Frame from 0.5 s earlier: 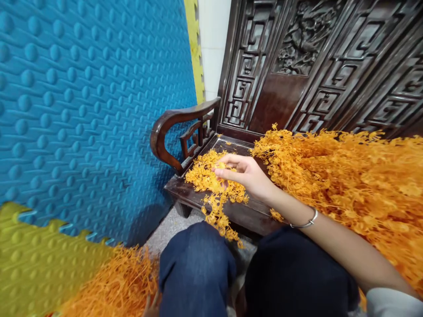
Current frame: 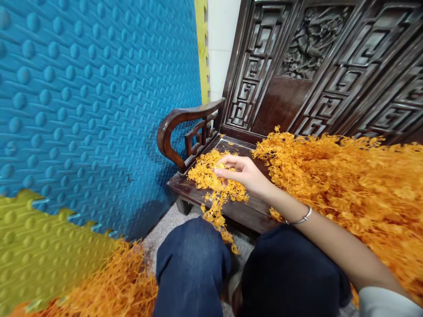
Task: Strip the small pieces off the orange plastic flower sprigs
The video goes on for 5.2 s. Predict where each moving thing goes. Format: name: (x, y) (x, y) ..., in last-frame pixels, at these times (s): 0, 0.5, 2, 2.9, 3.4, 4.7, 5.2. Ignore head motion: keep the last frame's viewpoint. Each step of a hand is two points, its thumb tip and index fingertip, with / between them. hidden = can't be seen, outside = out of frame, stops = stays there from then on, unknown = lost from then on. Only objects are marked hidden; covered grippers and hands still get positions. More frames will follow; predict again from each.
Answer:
orange plastic flower sprig: (217, 210) (223, 216) (191, 216) (196, 210) (200, 201) (203, 203) (204, 207)
right hand: (216, 173)/(216, 174) (221, 179)/(215, 179) (238, 167)/(244, 165) (230, 173)/(237, 178) (239, 167)/(245, 162) (224, 173)/(223, 175) (228, 171)/(235, 173)

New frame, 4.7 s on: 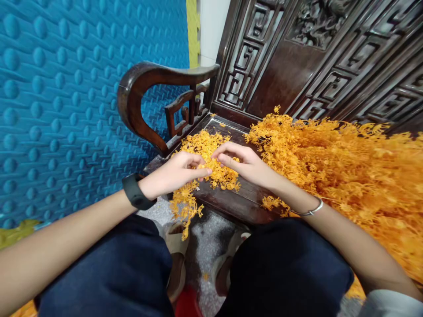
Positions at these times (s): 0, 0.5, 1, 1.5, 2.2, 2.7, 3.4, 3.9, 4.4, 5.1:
orange plastic flower sprig: (186, 199) (188, 204) (177, 202) (188, 198) (183, 200) (182, 201) (200, 206) (179, 199) (179, 195) (189, 196)
left hand: (215, 171)/(207, 179) (214, 166)/(205, 177) (197, 165)/(187, 176) (207, 158)/(201, 166) (198, 165)/(195, 175) (206, 165)/(203, 171) (217, 163)/(214, 156) (214, 169)/(207, 171) (195, 160)/(194, 153) (211, 173)/(204, 157)
right hand: (216, 160)/(214, 163) (221, 158)/(230, 160) (251, 141)/(255, 139) (214, 162)/(213, 177) (236, 155)/(241, 159) (232, 153)/(234, 130) (201, 192)/(210, 182) (225, 166)/(231, 173) (233, 148)/(232, 143) (205, 173)/(211, 173)

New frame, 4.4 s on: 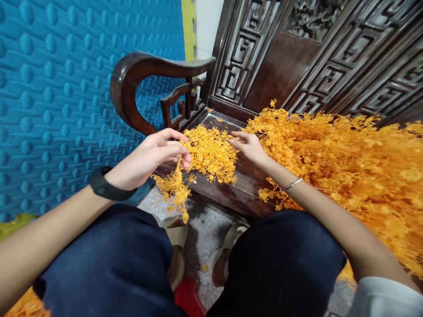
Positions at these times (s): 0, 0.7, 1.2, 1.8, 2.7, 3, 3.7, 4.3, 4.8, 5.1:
orange plastic flower sprig: (174, 185) (185, 186) (175, 193) (179, 201) (190, 181) (183, 174) (177, 201) (162, 202) (132, 199) (170, 192)
left hand: (190, 150)/(189, 144) (206, 163)/(199, 148) (207, 164)/(202, 172) (208, 172)/(201, 185) (201, 151)/(188, 149) (205, 149)/(191, 145) (211, 159)/(201, 165) (202, 171)/(189, 188) (165, 149)/(156, 171) (180, 146)/(183, 157)
right hand: (229, 142)/(228, 137) (200, 164)/(206, 164) (208, 162)/(221, 163) (228, 169)/(239, 168) (212, 152)/(215, 154) (170, 195)/(192, 178) (207, 158)/(213, 171) (221, 168)/(239, 179) (256, 138)/(257, 148) (238, 137)/(234, 133)

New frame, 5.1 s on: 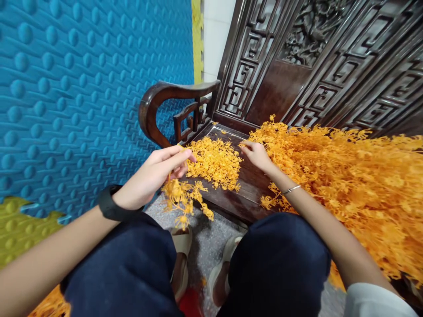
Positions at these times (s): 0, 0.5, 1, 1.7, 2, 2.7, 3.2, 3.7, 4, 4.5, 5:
orange plastic flower sprig: (184, 192) (189, 180) (187, 178) (193, 192) (196, 187) (178, 188) (187, 189) (180, 195) (159, 173) (178, 179) (190, 181)
left hand: (193, 154)/(194, 164) (191, 174)/(195, 152) (206, 180)/(197, 161) (215, 174)/(207, 167) (213, 166)/(204, 164) (194, 162)/(187, 157) (206, 175)/(197, 165) (201, 171)/(192, 165) (164, 154)/(153, 148) (191, 163)/(184, 166) (202, 175)/(188, 178)
right hand: (240, 147)/(236, 144) (216, 167)/(210, 165) (207, 168)/(206, 172) (215, 163)/(221, 166) (219, 161)/(222, 162) (229, 152)/(229, 145) (203, 176)/(208, 181) (217, 168)/(223, 176) (241, 155)/(242, 161) (222, 166)/(223, 142) (207, 170)/(209, 171)

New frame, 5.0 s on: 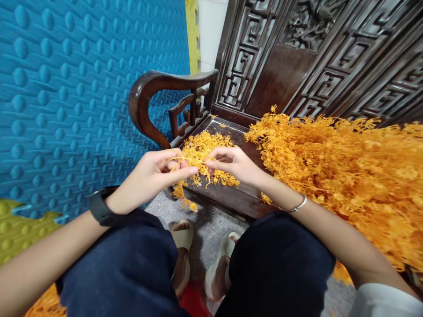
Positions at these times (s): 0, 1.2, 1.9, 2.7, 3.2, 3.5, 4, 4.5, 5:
orange plastic flower sprig: (186, 178) (171, 163) (167, 173) (193, 211) (185, 193) (176, 190) (173, 190) (175, 187) (181, 182)
left hand: (198, 171)/(184, 175) (167, 147)/(173, 170) (44, 102)/(107, 133) (166, 151)/(165, 146) (192, 196)/(198, 190) (183, 168)/(175, 179) (188, 179)/(176, 187) (190, 180)/(176, 189) (192, 169)/(180, 182)
right hand: (205, 165)/(207, 167) (225, 145)/(223, 147) (230, 145)/(226, 142) (196, 198)/(192, 199) (199, 178)/(194, 178) (198, 181)/(193, 176) (211, 171)/(204, 170) (193, 176)/(198, 179) (204, 162)/(212, 171)

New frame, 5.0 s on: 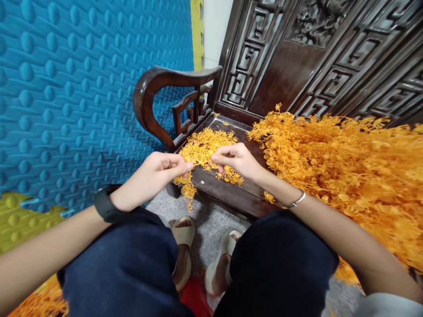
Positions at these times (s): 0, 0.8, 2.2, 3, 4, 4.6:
orange plastic flower sprig: (185, 180) (187, 179) (191, 173) (183, 192) (174, 192) (175, 183)
left hand: (196, 166)/(184, 179) (195, 168)/(192, 174) (201, 161)/(199, 169) (200, 185)/(202, 187) (183, 178)/(185, 184) (183, 165)/(189, 166)
right hand: (208, 160)/(215, 169) (221, 151)/(216, 134) (213, 131)/(218, 143) (222, 140)/(218, 135) (250, 140)/(252, 141) (225, 150)/(223, 140)

